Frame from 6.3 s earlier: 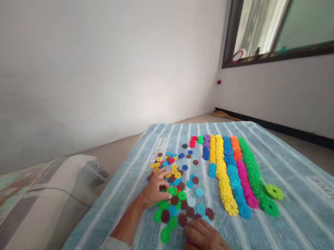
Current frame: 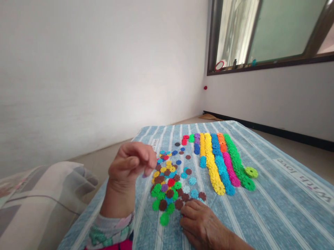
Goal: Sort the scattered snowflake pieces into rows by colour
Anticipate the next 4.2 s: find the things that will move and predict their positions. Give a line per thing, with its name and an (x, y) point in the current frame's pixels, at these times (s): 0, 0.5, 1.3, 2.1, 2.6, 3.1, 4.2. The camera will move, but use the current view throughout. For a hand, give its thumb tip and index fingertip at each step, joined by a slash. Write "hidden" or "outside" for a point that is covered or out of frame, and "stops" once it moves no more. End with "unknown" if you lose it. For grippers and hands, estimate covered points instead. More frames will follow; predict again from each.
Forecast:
magenta snowflake piece: hidden hidden (187, 222) (196, 215) (200, 208) (210, 191) (238, 184)
left hand: (138, 163)/(145, 163) (167, 161)/(166, 161) (154, 153)/(153, 153) stops
right hand: (184, 228)/(187, 235) (185, 226)/(188, 233) (189, 217)/(184, 213) (194, 215)/(190, 213) (201, 205)/(198, 209) (213, 189)/(211, 193) (235, 178)/(234, 179)

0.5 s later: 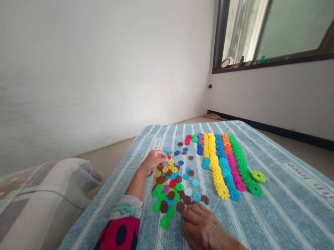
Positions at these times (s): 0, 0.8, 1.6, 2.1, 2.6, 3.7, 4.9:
magenta snowflake piece: hidden (188, 225) (198, 219) (202, 211) (213, 194) (244, 188) (241, 187)
left hand: (169, 161)/(168, 161) (156, 153)/(155, 152) (157, 154)/(156, 154) (159, 154)/(158, 154) (159, 153)/(157, 152) (157, 155)/(156, 154) (154, 153)/(153, 152)
right hand: (186, 229)/(189, 237) (190, 221)/(185, 216) (196, 219)/(192, 216) (203, 209)/(200, 213) (216, 193)/(215, 198) (241, 182)/(240, 182) (169, 196)/(171, 199)

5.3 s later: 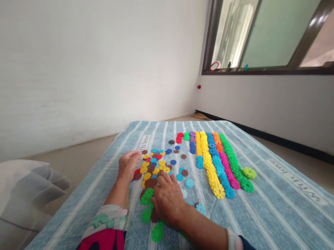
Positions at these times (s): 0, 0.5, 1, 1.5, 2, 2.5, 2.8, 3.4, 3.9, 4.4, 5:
purple snowflake piece: (175, 169) (187, 150) (195, 137) (192, 138) (191, 139) hidden hidden hidden hidden hidden hidden
pale blue snowflake piece: (184, 194) (184, 194) (184, 194) (184, 194) (184, 194) (183, 196) (183, 197) (177, 215) hidden hidden (174, 223)
left hand: (142, 155)/(141, 153) (143, 155)/(142, 153) (143, 155)/(142, 155) (143, 155)/(143, 156) (144, 155)/(143, 155) (145, 156)/(144, 156) (145, 157)/(145, 157) (148, 156)/(148, 156) (150, 159)/(151, 158) (145, 154)/(145, 154) (148, 156)/(148, 156)
right hand: (151, 200)/(156, 193) (162, 177)/(165, 183) (194, 137)/(196, 136) (192, 139)/(193, 138) (190, 140)/(192, 142) (182, 191)/(184, 193) (188, 205)/(191, 209) (182, 217)/(179, 222) (173, 231)/(171, 232) (175, 221)/(175, 230) (180, 212)/(177, 222)

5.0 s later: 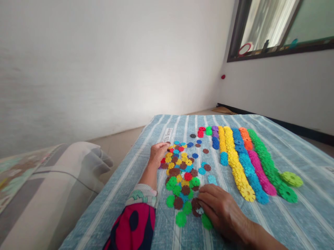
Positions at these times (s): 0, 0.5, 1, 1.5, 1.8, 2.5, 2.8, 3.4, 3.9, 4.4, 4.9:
pale blue snowflake piece: (200, 210) (197, 200) stops
green snowflake piece: (195, 183) (195, 183) (195, 183) (196, 184) (195, 184) (208, 195) hidden hidden hidden hidden hidden
right hand: (202, 201)/(199, 209) (198, 184)/(199, 187) (198, 184)/(199, 186) (200, 177)/(199, 186) (199, 181)/(198, 189) (207, 189)/(212, 200) (209, 208)/(209, 219) (212, 223)/(206, 214) (214, 224)/(209, 220) (211, 221)/(208, 220) (208, 221)/(204, 220)

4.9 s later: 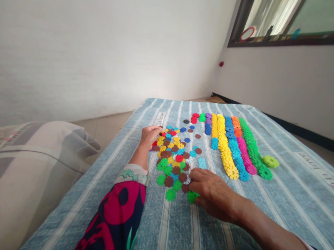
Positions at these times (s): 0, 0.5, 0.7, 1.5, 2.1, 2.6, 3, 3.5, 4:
green snowflake piece: hidden hidden hidden (194, 185) (200, 116) stops
right hand: (194, 197)/(190, 196) (193, 201)/(188, 199) (192, 204)/(188, 200) (196, 186)/(197, 187) (200, 120)/(202, 118) (199, 120)/(201, 118) (205, 128)/(206, 127) (215, 191)/(211, 195) (213, 207)/(212, 201)

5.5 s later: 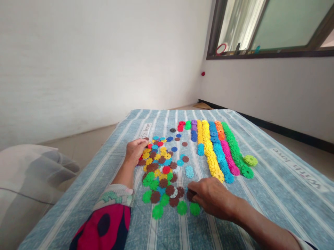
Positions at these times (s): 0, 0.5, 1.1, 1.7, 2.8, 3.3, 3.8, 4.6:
right hand: (196, 196)/(196, 198) (195, 197)/(195, 199) (193, 197)/(193, 199) (193, 196)/(194, 198) (189, 195)/(191, 197) (183, 194)/(184, 193) (183, 190)/(186, 189) (167, 172)/(172, 173)

